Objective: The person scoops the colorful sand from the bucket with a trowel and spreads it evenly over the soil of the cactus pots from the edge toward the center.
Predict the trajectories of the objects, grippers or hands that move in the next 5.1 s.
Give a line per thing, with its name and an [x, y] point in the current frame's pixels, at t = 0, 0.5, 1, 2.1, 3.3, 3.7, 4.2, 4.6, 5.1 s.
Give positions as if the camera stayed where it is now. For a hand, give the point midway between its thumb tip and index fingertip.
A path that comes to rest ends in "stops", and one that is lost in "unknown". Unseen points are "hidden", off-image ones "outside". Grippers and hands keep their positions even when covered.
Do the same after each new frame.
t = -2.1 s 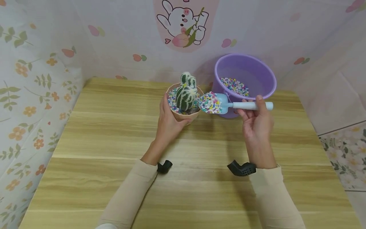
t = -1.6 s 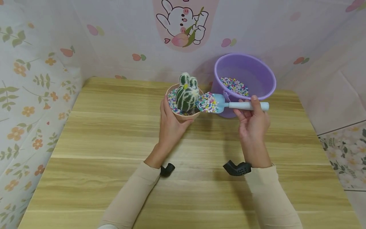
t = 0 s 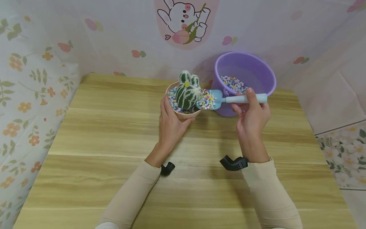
light blue trowel: [225, 100] [225, 99] [226, 97] [228, 96] [227, 94] [227, 94] [226, 93] stops
right hand: [253, 89] [253, 87] [253, 85] [255, 83] [254, 80] [252, 79] [251, 78] [251, 78] [249, 76]

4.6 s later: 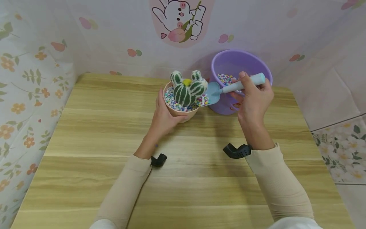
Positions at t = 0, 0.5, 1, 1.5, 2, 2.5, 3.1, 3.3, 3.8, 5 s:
light blue trowel: [223, 90] [222, 89] [221, 87] [221, 86] [222, 86] [227, 81] [244, 69] [250, 63] [255, 59] [244, 70]
potted cactus: [182, 97] [183, 97] [183, 97] [183, 97] [183, 96] [183, 96] [183, 94] [183, 94] [184, 91] [185, 85]
left hand: [177, 101] [178, 101] [179, 102] [179, 102] [178, 102] [178, 101] [178, 100] [178, 98] [180, 95] [181, 90]
right hand: [247, 76] [245, 74] [243, 72] [243, 70] [244, 68] [249, 63] [276, 45] [283, 39] [288, 34] [261, 43]

